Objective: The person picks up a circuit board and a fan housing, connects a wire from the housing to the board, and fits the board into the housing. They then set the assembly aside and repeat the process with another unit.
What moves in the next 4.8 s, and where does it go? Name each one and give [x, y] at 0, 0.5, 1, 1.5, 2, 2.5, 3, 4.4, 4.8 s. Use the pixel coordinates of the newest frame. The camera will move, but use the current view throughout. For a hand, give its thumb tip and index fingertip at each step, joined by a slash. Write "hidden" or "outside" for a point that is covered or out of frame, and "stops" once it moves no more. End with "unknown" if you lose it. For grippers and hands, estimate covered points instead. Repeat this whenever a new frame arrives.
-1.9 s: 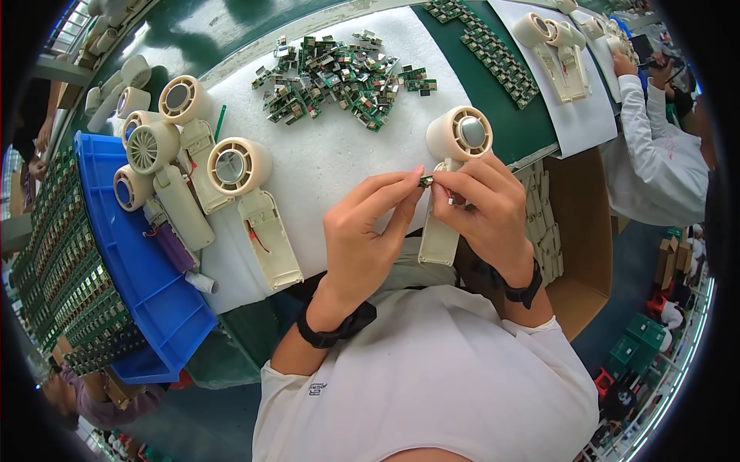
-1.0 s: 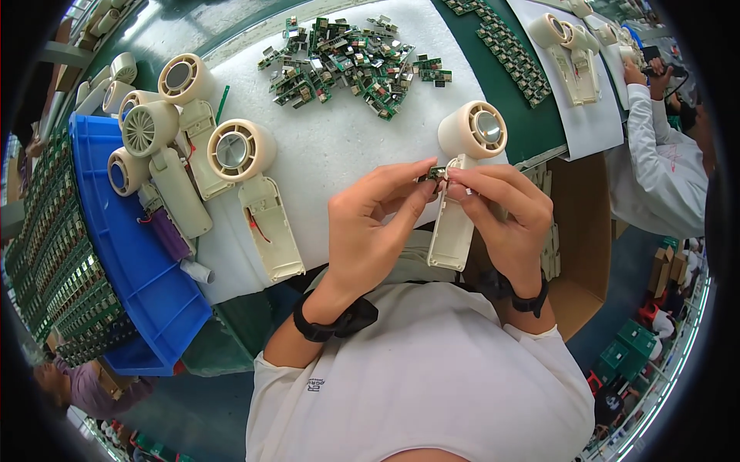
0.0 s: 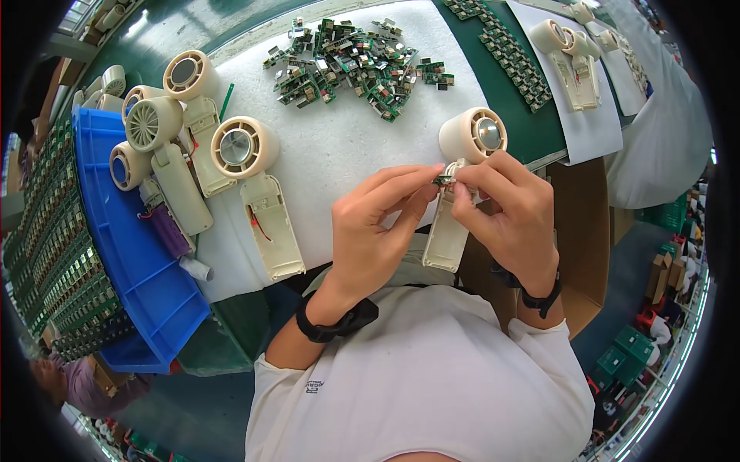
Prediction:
cream fan housing: [461, 171] [461, 172] [461, 167] [490, 164] outside outside stops
small green circuit board: [443, 180] [444, 182] [440, 178] [458, 174] [418, 91] outside outside stops
cream fan housing: hidden hidden hidden outside outside outside [517, 148] [468, 164] [460, 167]
small green circuit board: hidden hidden hidden hidden hidden hidden [373, 110] [417, 192] [410, 169]
left hand: [426, 195]/[436, 165] [423, 196]/[438, 168] [419, 198]/[436, 172] [427, 153]/[414, 111] [408, 125]/[390, 102] [408, 122]/[388, 100] [387, 122]/[374, 94] [424, 206]/[415, 173] [408, 185]/[410, 151]
right hand: [466, 188]/[461, 177] [462, 185]/[456, 175] [446, 192]/[444, 179] [489, 139]/[465, 85] outside outside [579, 124]/[527, 103] [448, 167]/[449, 148] [444, 181]/[444, 171]

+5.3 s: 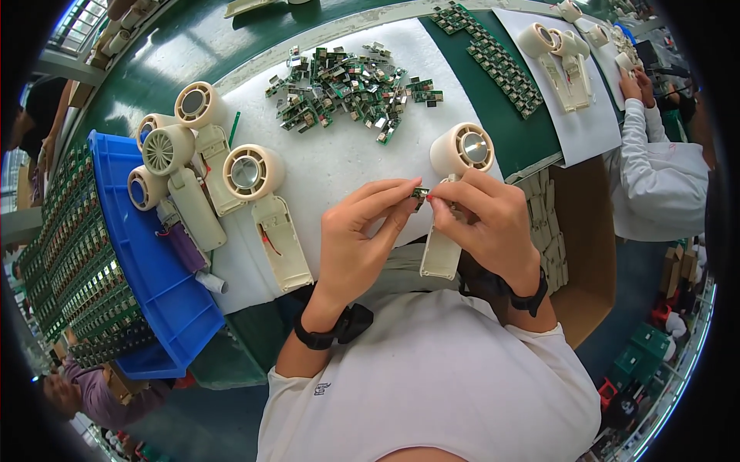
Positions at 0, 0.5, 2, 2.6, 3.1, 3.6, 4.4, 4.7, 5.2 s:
small green circuit board: [421, 194] [429, 206] [421, 190] [415, 190] [391, 187] [396, 185] [401, 195] [411, 195] [432, 203]
left hand: [408, 209]/[416, 181] [411, 217]/[428, 194] [416, 206]/[422, 177] [411, 204]/[416, 177] [386, 200]/[389, 176] [389, 196]/[389, 171] [393, 203]/[399, 178] [398, 205]/[408, 181] [414, 214]/[428, 191]
right hand: [437, 201]/[438, 195] [444, 208]/[444, 202] [436, 243]/[435, 230] [441, 235]/[423, 219] [417, 231]/[417, 218] [418, 238]/[411, 217] [427, 210]/[429, 192] [432, 209]/[435, 186] [447, 207]/[450, 189]

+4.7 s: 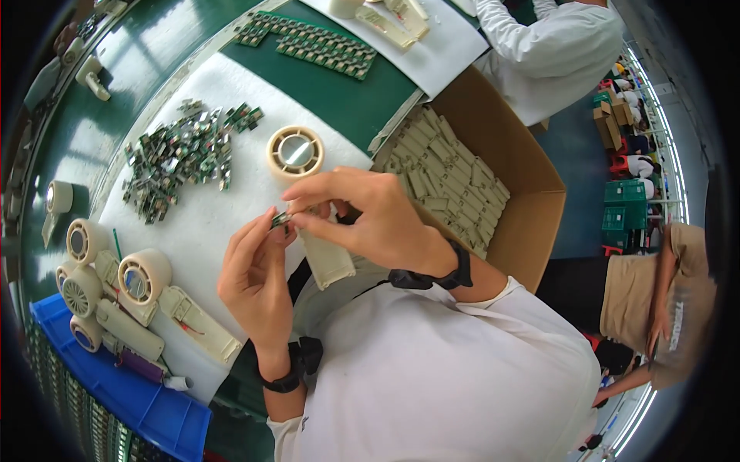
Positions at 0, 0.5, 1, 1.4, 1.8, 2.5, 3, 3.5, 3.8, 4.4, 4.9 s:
cream fan housing: [306, 194] [316, 190] [310, 193] [303, 195] [310, 188] [138, 77] stops
small green circuit board: [280, 219] [298, 217] [290, 223] [288, 220] [295, 226] hidden hidden hidden hidden hidden hidden
cream fan housing: hidden hidden hidden hidden outside outside outside outside [207, 95] [266, 193] [267, 202]
small green circuit board: hidden hidden hidden hidden hidden [256, 175] [277, 161] [301, 192] [317, 213] [355, 258] [361, 261]
left hand: [275, 235]/[270, 209] [291, 236]/[288, 209] [287, 243]/[280, 217] [290, 241]/[281, 217] [254, 201]/[232, 174] [262, 203]/[246, 175] [285, 182]/[268, 161] [273, 162]/[283, 154] [292, 188]/[285, 175] [349, 268]/[355, 250] [349, 272]/[361, 259]
right hand: [301, 223]/[288, 201] [313, 214]/[303, 196] [305, 226]/[297, 209] [306, 226]/[296, 201] [299, 178]/[254, 138] [192, 7]/outside outside outside [281, 89]/[251, 61] [336, 210]/[298, 184] [337, 215]/[304, 211]

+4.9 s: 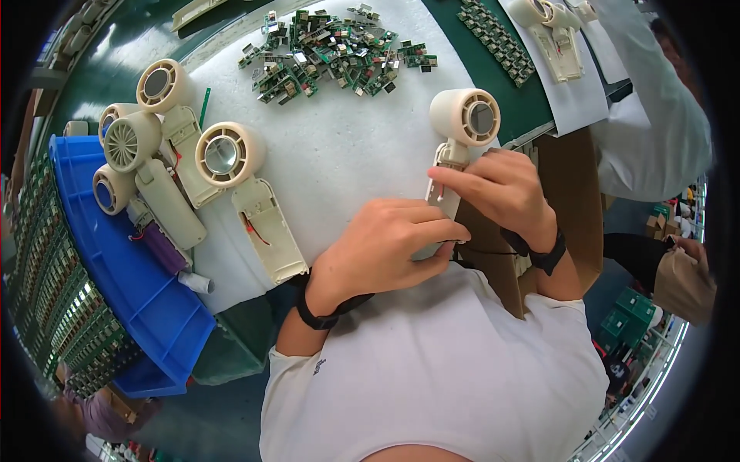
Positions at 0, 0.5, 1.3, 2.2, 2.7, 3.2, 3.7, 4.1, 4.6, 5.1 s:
cream fan housing: [454, 150] [454, 148] [451, 147] [458, 151] [465, 151] [458, 155] [451, 153] [458, 167] [468, 161] [467, 166]
small green circuit board: [459, 241] [433, 208] [424, 157] [426, 156] [432, 158] [439, 166] [437, 153] [427, 164] stops
left hand: [441, 246]/[461, 239] [435, 223]/[452, 203] [414, 170]/[421, 143] [416, 171]/[423, 143] [412, 177]/[427, 148] [418, 188]/[431, 163] [418, 176]/[425, 145] [420, 182]/[426, 152] [412, 180]/[424, 150] [414, 183]/[426, 150]
right hand: [454, 189]/[436, 171] [443, 174]/[432, 153] [441, 169]/[429, 148] [440, 167]/[442, 155] [448, 171]/[447, 157] [442, 181]/[445, 167] [440, 169]/[439, 154] [448, 185]/[441, 171] [455, 176]/[453, 167] [452, 201]/[446, 193]

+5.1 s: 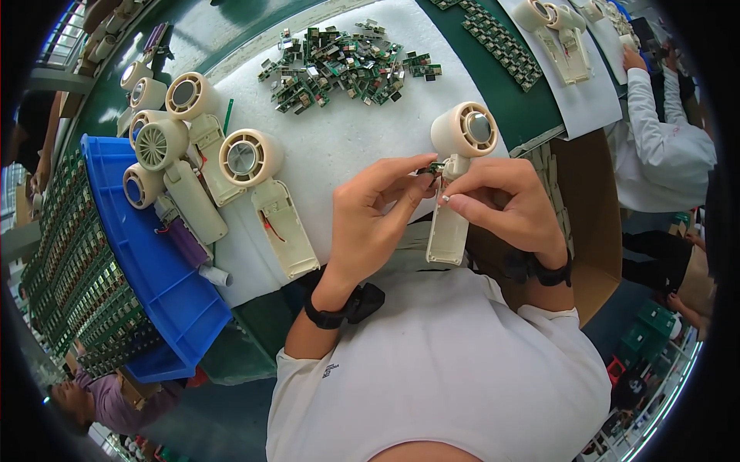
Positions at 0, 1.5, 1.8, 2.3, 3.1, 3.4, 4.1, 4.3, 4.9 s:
cream fan housing: [457, 166] [463, 167] [465, 166] [456, 163] outside outside outside stops
small green circuit board: [432, 169] [443, 177] [442, 178] [440, 171] [258, 3] outside hidden hidden hidden
cream fan housing: [266, 192] [266, 192] [266, 192] [266, 192] [266, 192] [294, 185] [461, 137] [452, 146] [453, 145]
left hand: [421, 188]/[432, 157] [422, 189]/[437, 165] [421, 191]/[440, 165] [419, 192]/[434, 162] [289, 236]/[273, 230] [310, 224]/[299, 224] [426, 182]/[425, 176] [412, 185]/[410, 176] [309, 110]/[301, 91]
right hand: [458, 206]/[452, 197] [458, 184]/[456, 173] [457, 182]/[455, 173] [446, 184]/[440, 171] outside outside [456, 164]/[437, 141] [441, 164]/[427, 146] [435, 164]/[430, 154]

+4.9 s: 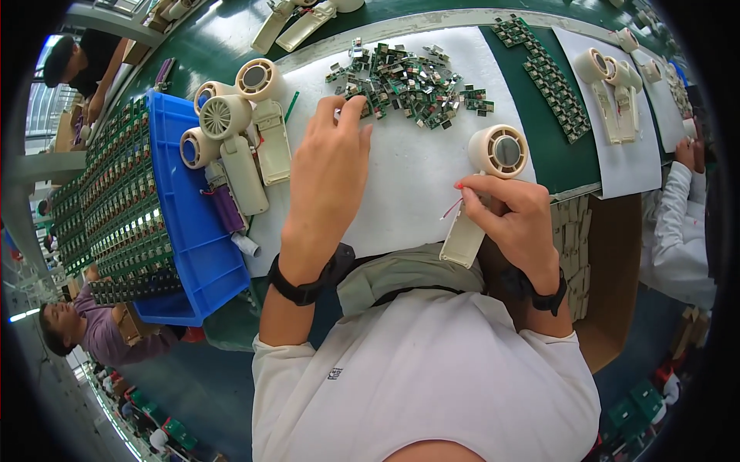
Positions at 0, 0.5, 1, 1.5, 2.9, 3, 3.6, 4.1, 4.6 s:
cream fan housing: [486, 185] [488, 193] [468, 200] [462, 216] [446, 207] [445, 210] [462, 206] [452, 208] [444, 190]
small green circuit board: hidden [421, 155] [413, 190] [439, 206] [435, 184] [432, 186] [442, 181] [433, 193] [427, 193]
left hand: [363, 123]/[359, 103] [414, 180]/[407, 167] [411, 205]/[414, 184] [422, 219]/[436, 195] [427, 201]/[433, 181] [425, 201]/[431, 181] [440, 198]/[444, 183] [430, 202]/[439, 184] [420, 200]/[428, 181]
right hand: [468, 197]/[465, 187] [474, 192]/[470, 184] [463, 196]/[460, 190] [456, 213]/[455, 206] [460, 268]/[446, 233] [462, 287]/[445, 250] [566, 299]/[544, 299] [446, 219]/[436, 198] [447, 224]/[435, 212]

